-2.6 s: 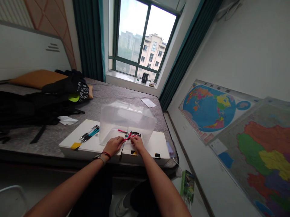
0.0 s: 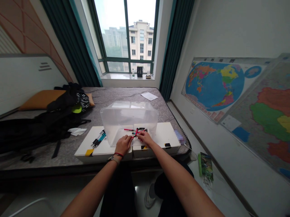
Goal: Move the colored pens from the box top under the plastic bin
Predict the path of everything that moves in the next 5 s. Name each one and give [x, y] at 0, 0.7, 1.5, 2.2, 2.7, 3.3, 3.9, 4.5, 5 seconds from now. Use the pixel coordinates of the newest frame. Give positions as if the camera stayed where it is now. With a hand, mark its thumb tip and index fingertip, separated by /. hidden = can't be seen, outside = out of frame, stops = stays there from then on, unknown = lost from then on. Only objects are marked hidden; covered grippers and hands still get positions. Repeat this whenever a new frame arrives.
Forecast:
right hand: [136, 135]/[138, 137] [137, 135]/[136, 136] [139, 132]/[139, 132] [137, 135]/[137, 135] [139, 132]/[140, 131] [136, 137]/[135, 135] [138, 134]/[138, 133] [136, 137]/[136, 136] [135, 138]/[134, 137]

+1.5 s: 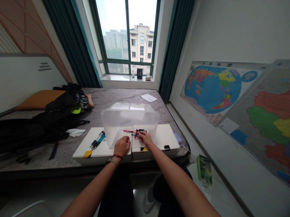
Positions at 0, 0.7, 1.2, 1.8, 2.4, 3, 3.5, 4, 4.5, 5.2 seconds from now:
left hand: [129, 140]/[129, 139] [131, 141]/[131, 139] [130, 141]/[130, 139] [131, 141]/[131, 140] [133, 142]/[131, 140] [131, 141]/[130, 144] [132, 142]/[131, 144] [131, 140]/[130, 143] [128, 139]/[128, 142] [124, 126]/[129, 127]
right hand: [139, 134]/[138, 134] [136, 137]/[136, 137] [138, 134]/[139, 133] [135, 138]/[135, 137] [137, 135]/[138, 135] [135, 139]/[136, 137] [134, 140]/[134, 139] [139, 129]/[140, 131] [139, 132]/[138, 132] [140, 131]/[136, 135]

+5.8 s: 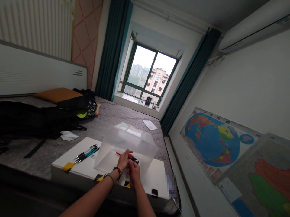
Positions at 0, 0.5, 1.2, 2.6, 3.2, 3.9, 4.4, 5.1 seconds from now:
pink pen: [129, 160] [132, 162] [127, 160] [126, 163] [125, 161] [122, 157] [121, 154] [124, 159]
left hand: [129, 150]/[132, 154] [132, 151]/[135, 153] [126, 160]/[125, 166] [129, 167]/[130, 164] [126, 161]/[126, 160] [119, 154]/[119, 155] [118, 154]/[116, 155] [121, 154]/[123, 158]
right hand: [131, 160]/[128, 165] [125, 164]/[124, 167] [131, 161]/[130, 162] [131, 161]/[131, 162] [128, 159]/[128, 156] [128, 176]/[127, 175] [128, 164]/[127, 164] [129, 162]/[128, 164]

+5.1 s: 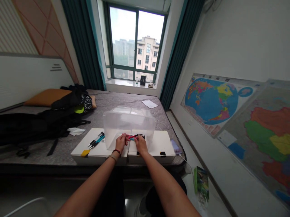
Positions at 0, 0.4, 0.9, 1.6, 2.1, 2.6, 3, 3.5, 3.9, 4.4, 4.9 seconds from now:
teal pen with black tip: [97, 140] [97, 140] [99, 138] [101, 135] [108, 142] [133, 137] [131, 139] stops
left hand: [126, 134]/[129, 136] [116, 144]/[118, 146] [104, 139]/[104, 139] [103, 137]/[101, 137] [110, 146]/[106, 143] [129, 141]/[134, 138] [130, 142]/[131, 141] [132, 143]/[132, 142] stops

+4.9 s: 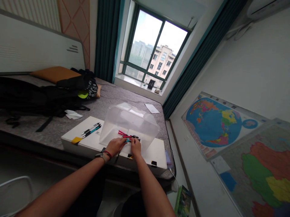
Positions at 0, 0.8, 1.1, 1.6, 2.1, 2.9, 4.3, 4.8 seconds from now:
teal pen with black tip: [128, 140] [127, 140] [128, 139] [127, 139] [128, 138] [121, 135] [120, 137] [118, 138]
left hand: [127, 143]/[127, 141] [127, 144]/[128, 139] [126, 142]/[126, 141] [126, 142]/[126, 140] [125, 142]/[126, 141] [123, 140]/[125, 133] [124, 142]/[127, 139] [124, 142]/[126, 139]

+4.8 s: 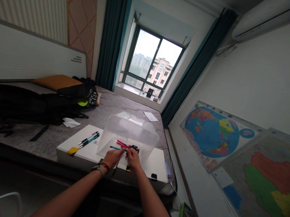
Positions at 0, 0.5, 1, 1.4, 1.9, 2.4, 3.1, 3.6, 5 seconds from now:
teal pen with black tip: [117, 148] [117, 147] [117, 147] [117, 147] [118, 145] [122, 143] [126, 147] [124, 141] [120, 148]
left hand: [123, 152]/[125, 149] [123, 152]/[125, 149] [124, 151]/[125, 149] [124, 151]/[124, 149] [124, 152]/[124, 148] [124, 152]/[125, 150] [120, 153]/[125, 152] [124, 153]/[128, 142] [124, 151]/[126, 147]
right hand: [128, 150]/[126, 156] [129, 148]/[127, 155] [129, 149]/[128, 154] [129, 149]/[128, 155] [132, 148]/[131, 153] [133, 147]/[131, 151] [133, 146]/[131, 150] [129, 149]/[126, 153] [129, 148]/[127, 152]

